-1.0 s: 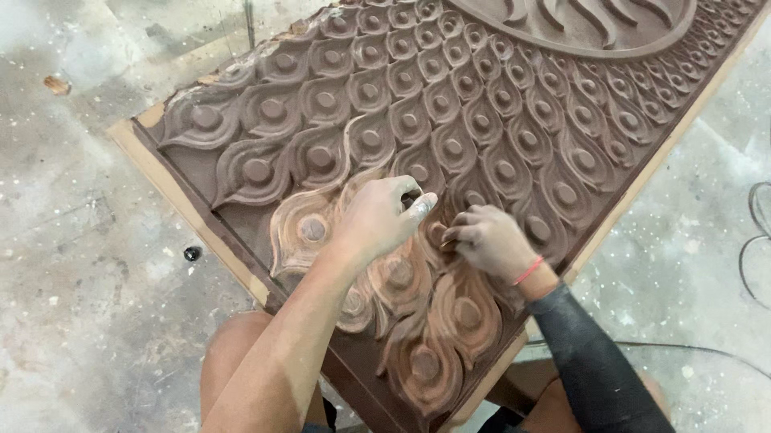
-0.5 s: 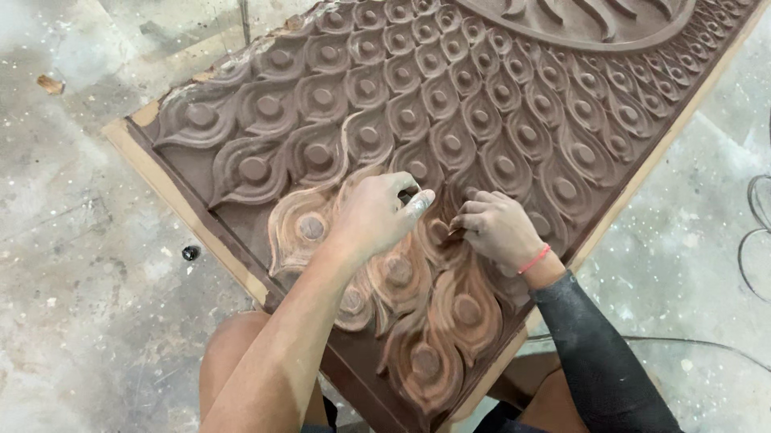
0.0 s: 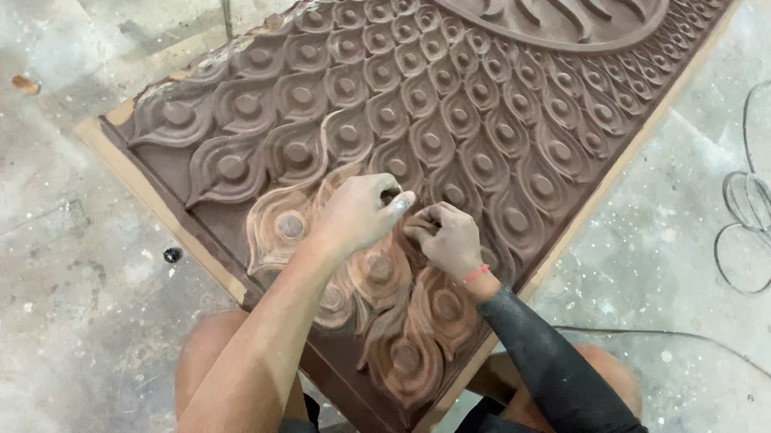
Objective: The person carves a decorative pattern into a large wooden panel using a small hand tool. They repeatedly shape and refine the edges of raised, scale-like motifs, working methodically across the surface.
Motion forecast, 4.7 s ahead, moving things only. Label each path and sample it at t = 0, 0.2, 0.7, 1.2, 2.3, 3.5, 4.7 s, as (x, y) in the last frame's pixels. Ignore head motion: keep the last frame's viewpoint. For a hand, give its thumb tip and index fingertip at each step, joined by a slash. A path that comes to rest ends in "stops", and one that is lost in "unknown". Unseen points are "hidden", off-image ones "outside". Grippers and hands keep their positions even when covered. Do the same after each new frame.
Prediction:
small folded piece of sandpaper: (422, 223) (451, 201) (444, 222) (430, 210) (440, 209) (452, 234) (445, 215)
right hand: (411, 226)/(422, 219) (434, 208)/(440, 209) (425, 234)/(443, 230) (422, 215)/(445, 211) (433, 213)/(449, 206) (438, 244)/(445, 232) (435, 219)/(444, 215)

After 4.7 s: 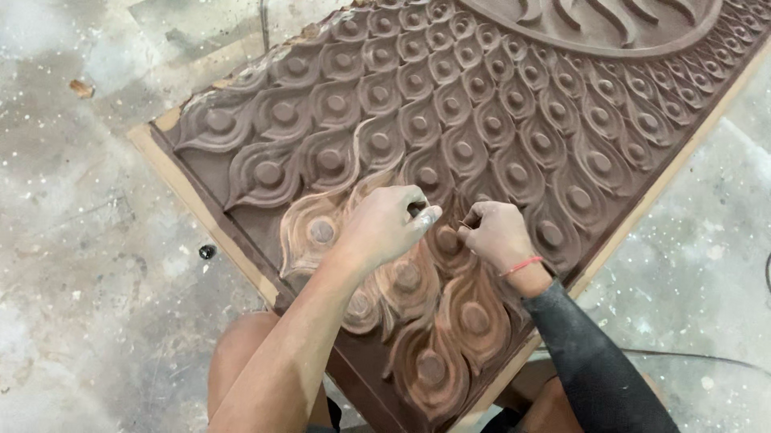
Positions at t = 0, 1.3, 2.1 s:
small folded piece of sandpaper: (466, 223) (460, 198) (484, 176)
left hand: (439, 211)/(419, 209) (429, 204)/(412, 204) (396, 168)/(382, 179)
right hand: (456, 227)/(465, 222) (447, 207)/(455, 199) (469, 178)/(477, 179)

